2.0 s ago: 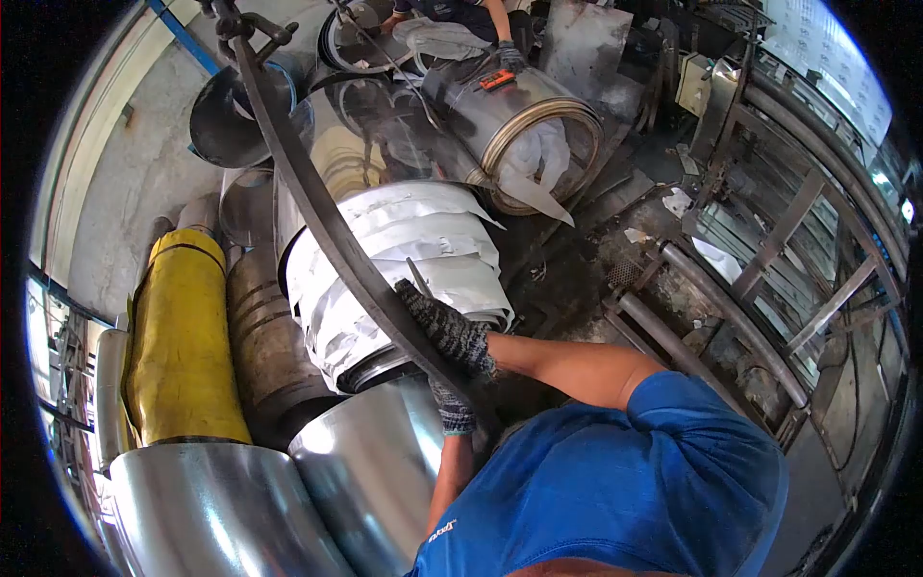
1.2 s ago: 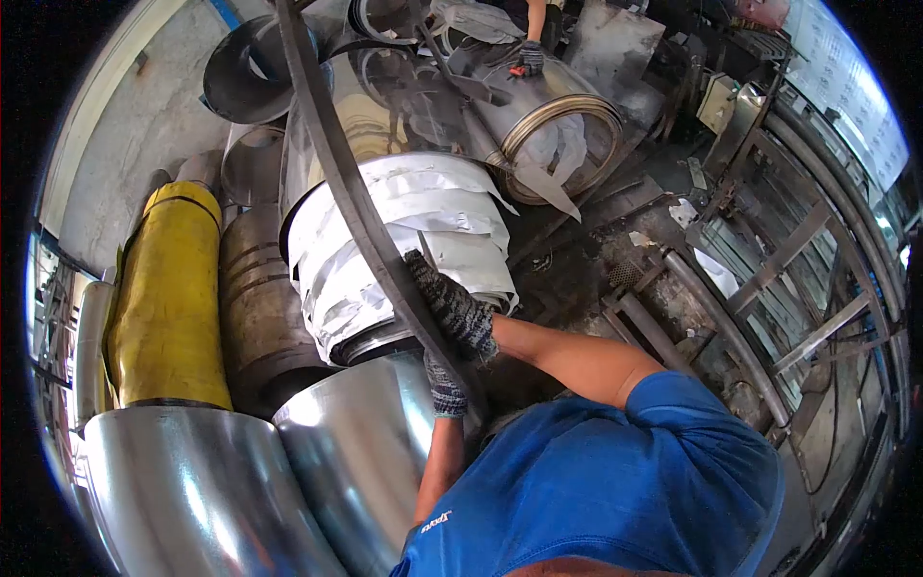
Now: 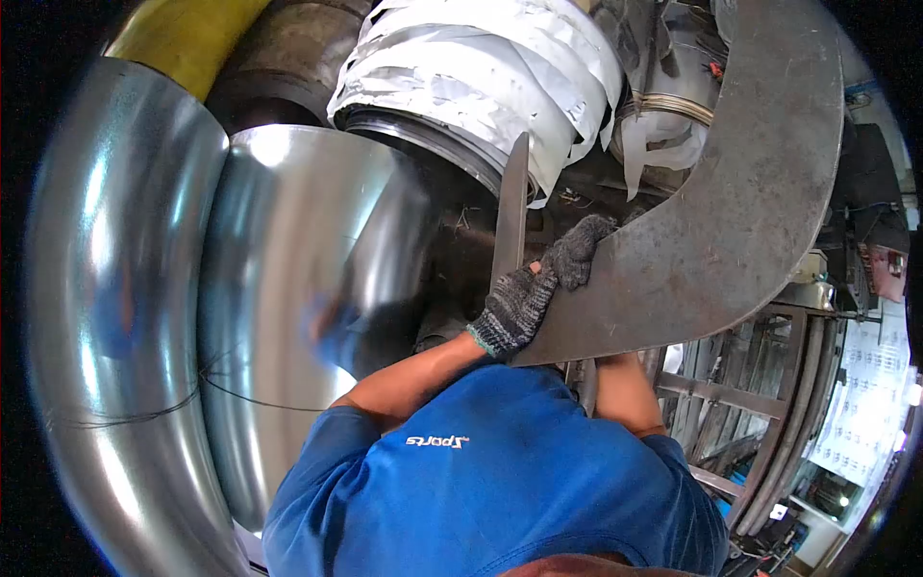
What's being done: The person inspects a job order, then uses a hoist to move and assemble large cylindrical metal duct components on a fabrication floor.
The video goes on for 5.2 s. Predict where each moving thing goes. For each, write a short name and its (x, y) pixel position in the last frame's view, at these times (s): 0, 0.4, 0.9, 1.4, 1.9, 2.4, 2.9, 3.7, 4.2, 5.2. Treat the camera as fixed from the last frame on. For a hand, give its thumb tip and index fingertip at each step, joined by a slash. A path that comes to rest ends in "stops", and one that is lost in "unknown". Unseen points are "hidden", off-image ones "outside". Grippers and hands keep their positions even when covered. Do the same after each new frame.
curved steel coil lifting hook: (736, 231) (703, 245) (632, 257) (587, 235) (537, 163) (486, 89) (509, 87) (521, 92) (513, 120) (535, 81)
left hand: (551, 277)/(559, 267) (537, 309)/(547, 289) (492, 305)/(498, 297) (464, 283)/(469, 277) (456, 211)/(457, 210) (346, 263)/(340, 258) (273, 255)/(245, 249) stops
right hand: (570, 280)/(553, 268) (567, 282)/(548, 271) (533, 272)/(516, 264) (495, 246)/(479, 243) (529, 184)/(513, 169) (468, 92)/(493, 89) (465, 119)/(477, 127) (470, 143)/(480, 151) (488, 153)/(494, 152) (487, 125)/(514, 117)

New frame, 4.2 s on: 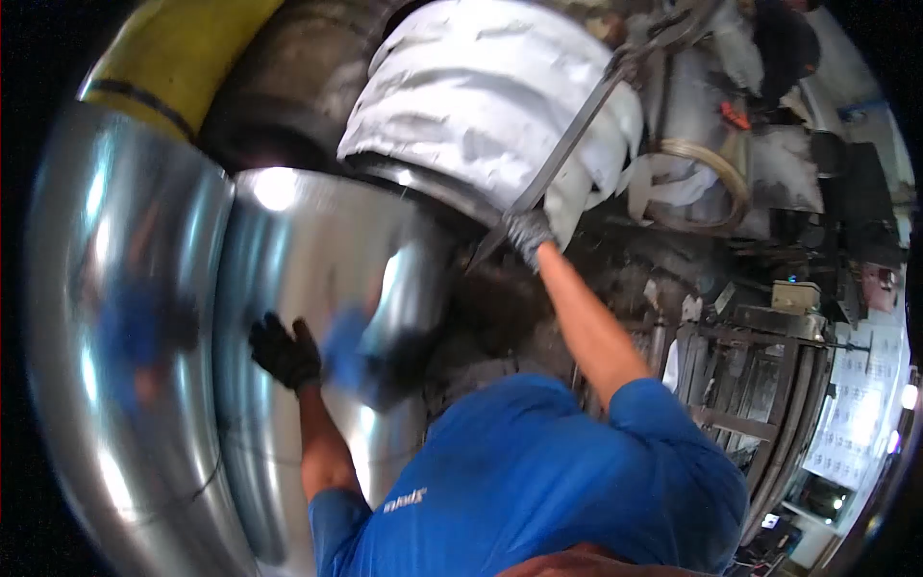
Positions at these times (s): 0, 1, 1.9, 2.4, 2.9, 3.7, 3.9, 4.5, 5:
curved steel coil lifting hook: (541, 180) (572, 148) (567, 156) (566, 146) (554, 150) (568, 150) (564, 147) (560, 144) (563, 155)
right hand: (515, 215)/(520, 212) (523, 195)/(547, 184) (506, 207)/(516, 220) (511, 203)/(551, 174) (504, 205)/(511, 211) (517, 197)/(529, 201) (516, 200)/(541, 187) (509, 198)/(525, 196) (515, 198)/(526, 195)

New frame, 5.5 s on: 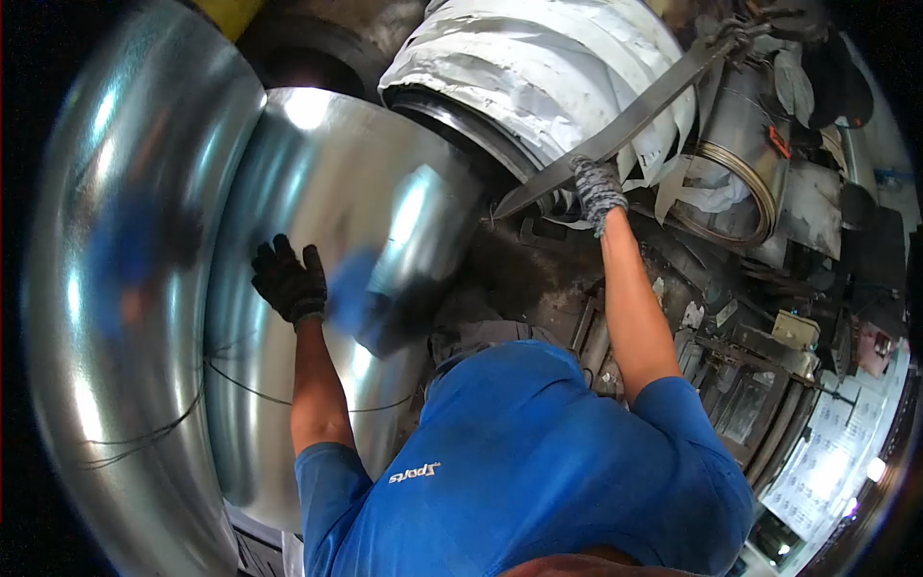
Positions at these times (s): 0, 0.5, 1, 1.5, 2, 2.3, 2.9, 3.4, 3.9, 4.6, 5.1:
curved steel coil lifting hook: (598, 146) (620, 143) (636, 132) (628, 120) (624, 125) (638, 132) (622, 123) (618, 133) (626, 132) (621, 120) (610, 144)
right hand: (573, 156)/(581, 161) (573, 167)/(581, 168) (578, 175)/(583, 177) (568, 164)/(574, 166) (568, 166)/(568, 175) (576, 168)/(578, 171) (561, 164)/(569, 173) (559, 169)/(566, 173) (568, 167)/(577, 167) stops

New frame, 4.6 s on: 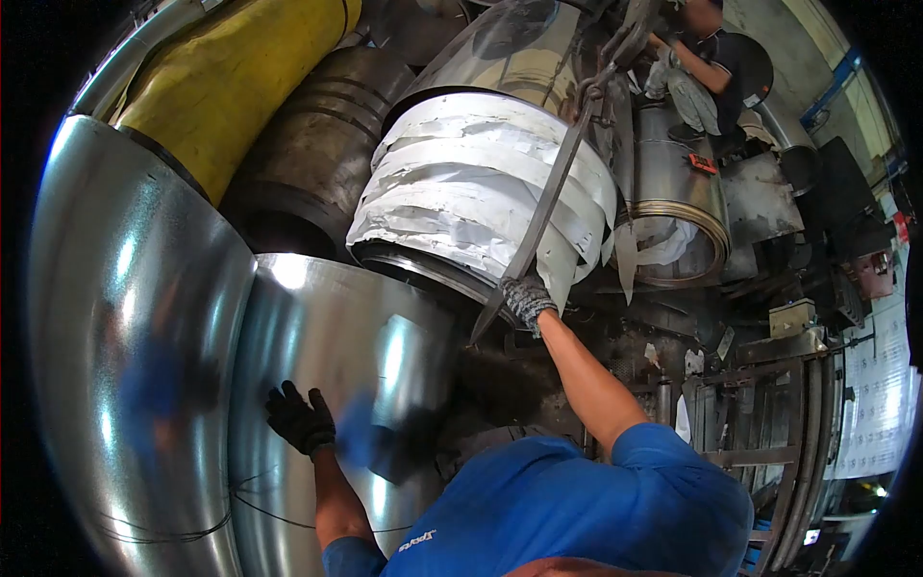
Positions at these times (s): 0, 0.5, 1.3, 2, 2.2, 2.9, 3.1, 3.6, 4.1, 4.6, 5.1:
curved steel coil lifting hook: (538, 224) (535, 248) (534, 249) (535, 243) (543, 243) (540, 231) (525, 230) (519, 236) (515, 245) (511, 241) (509, 241)
left hand: (310, 393)/(283, 386) (313, 391)/(286, 383) (312, 390)/(286, 383) (311, 393)/(283, 385) (308, 394)/(283, 386) (308, 394)/(282, 387) (309, 394)/(284, 389) (311, 396)/(285, 392) (312, 398)/(283, 389) (315, 461)/(289, 450) (305, 517)/(278, 511)
right hand: (501, 278)/(512, 277) (505, 279)/(514, 281) (509, 274)/(520, 275) (495, 291)/(511, 290) (498, 292)/(514, 289) (499, 286)/(510, 286) (483, 284)/(496, 284) (487, 270)/(507, 255) (486, 273)/(508, 266) (486, 270)/(500, 260) (484, 269)/(495, 266)

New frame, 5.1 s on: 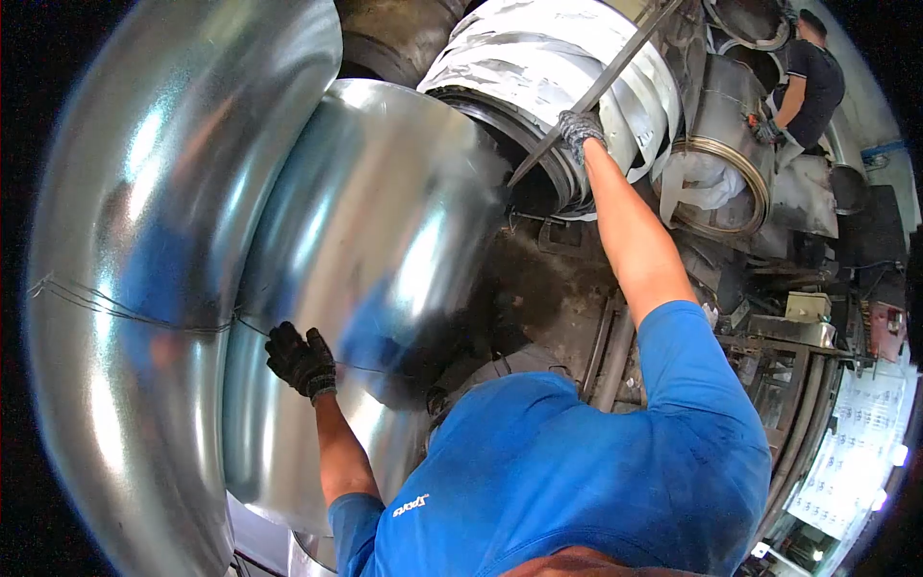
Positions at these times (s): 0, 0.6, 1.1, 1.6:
curved steel coil lifting hook: (587, 101) (593, 91) stops
right hand: (560, 117)/(568, 121) (562, 112)/(589, 100) stops

